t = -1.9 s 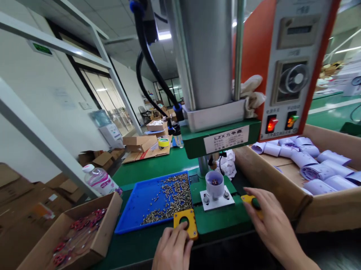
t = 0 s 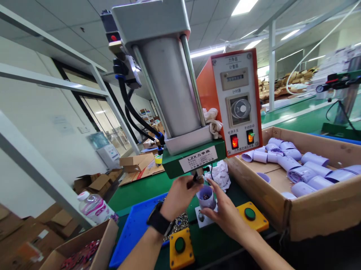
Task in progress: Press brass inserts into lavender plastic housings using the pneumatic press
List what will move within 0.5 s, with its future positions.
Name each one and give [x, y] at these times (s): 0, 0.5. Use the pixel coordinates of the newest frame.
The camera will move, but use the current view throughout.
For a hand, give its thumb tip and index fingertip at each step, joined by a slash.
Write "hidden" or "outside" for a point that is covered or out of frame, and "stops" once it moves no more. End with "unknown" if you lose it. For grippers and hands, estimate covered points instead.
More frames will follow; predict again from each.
left hand: [202, 185]/[203, 188] [184, 266]/[184, 246]
right hand: [206, 208]/[207, 180] [248, 224]/[245, 213]

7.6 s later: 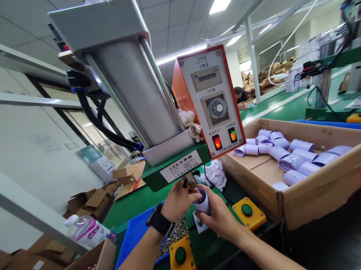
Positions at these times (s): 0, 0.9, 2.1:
left hand: [199, 196]/[200, 196] [183, 243]/[184, 227] [178, 228]/[184, 231]
right hand: [199, 213]/[196, 188] [244, 221]/[237, 207] [219, 210]/[217, 187]

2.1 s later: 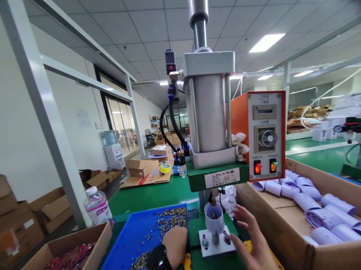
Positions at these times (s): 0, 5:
left hand: [181, 235]/[185, 242] [186, 253]/[186, 252]
right hand: [233, 233]/[236, 208] [236, 243]/[237, 214]

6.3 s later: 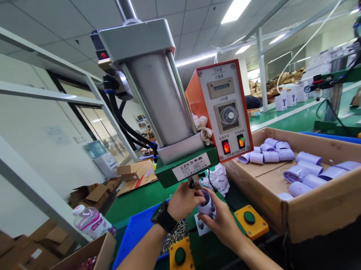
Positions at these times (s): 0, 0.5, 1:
right hand: [202, 214]/[201, 190] [206, 217]/[203, 190] [250, 234]/[246, 223]

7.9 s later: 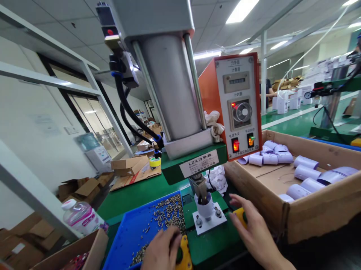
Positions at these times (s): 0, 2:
left hand: [180, 227]/[182, 230] [181, 259]/[182, 246]
right hand: [230, 214]/[229, 197] [248, 231]/[243, 220]

